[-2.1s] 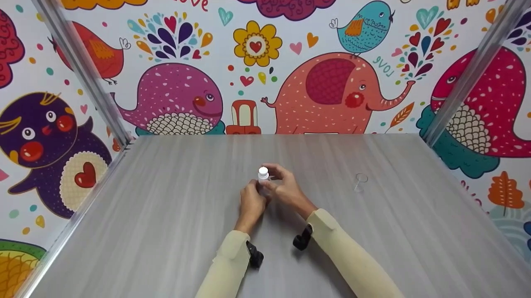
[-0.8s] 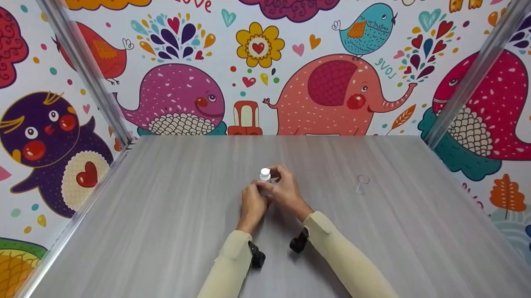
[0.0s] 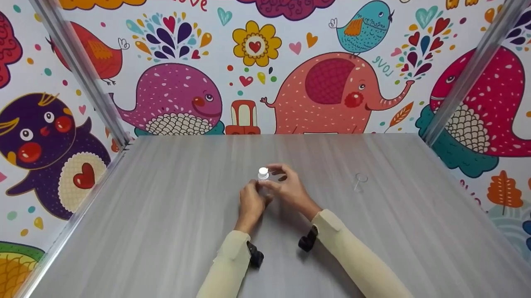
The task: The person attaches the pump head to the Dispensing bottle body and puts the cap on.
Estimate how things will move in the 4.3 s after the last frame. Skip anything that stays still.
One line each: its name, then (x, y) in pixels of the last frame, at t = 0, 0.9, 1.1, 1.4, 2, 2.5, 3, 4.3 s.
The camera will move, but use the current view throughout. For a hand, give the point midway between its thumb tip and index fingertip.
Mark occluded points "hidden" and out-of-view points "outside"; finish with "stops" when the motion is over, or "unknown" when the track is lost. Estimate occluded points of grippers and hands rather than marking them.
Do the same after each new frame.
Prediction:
right hand: (263, 179) (282, 175) (288, 174) (296, 173) (313, 172) (325, 172) (337, 169) (354, 177)

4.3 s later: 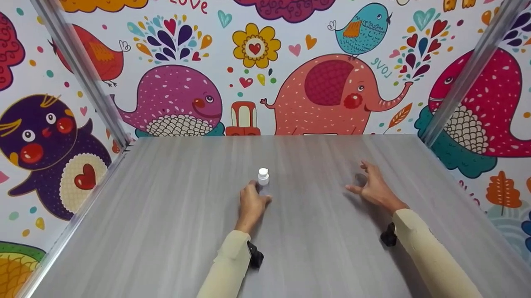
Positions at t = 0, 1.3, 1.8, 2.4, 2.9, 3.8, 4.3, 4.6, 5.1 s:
clear plastic cap: (360, 182) (360, 182) (360, 181) (361, 180) (359, 176) (354, 169) (351, 168) stops

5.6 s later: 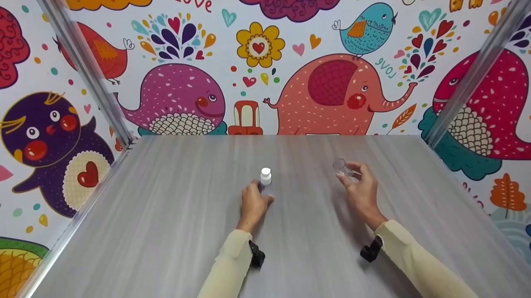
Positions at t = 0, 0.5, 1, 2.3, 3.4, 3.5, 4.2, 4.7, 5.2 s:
clear plastic cap: (341, 167) (335, 166) (327, 167) (305, 165) (295, 163) (294, 163) (285, 163) (280, 163) (274, 163)
right hand: (342, 174) (336, 173) (327, 172) (304, 170) (292, 168) (291, 167) (283, 166) (276, 164) (272, 166)

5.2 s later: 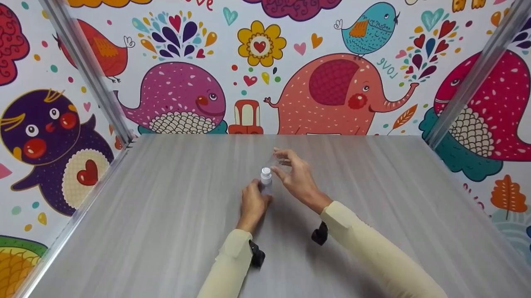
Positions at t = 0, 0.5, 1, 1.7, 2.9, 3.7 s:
clear plastic cap: (275, 162) (270, 164) (267, 168) (266, 173) stops
right hand: (272, 165) (266, 168) (263, 170) (263, 177) stops

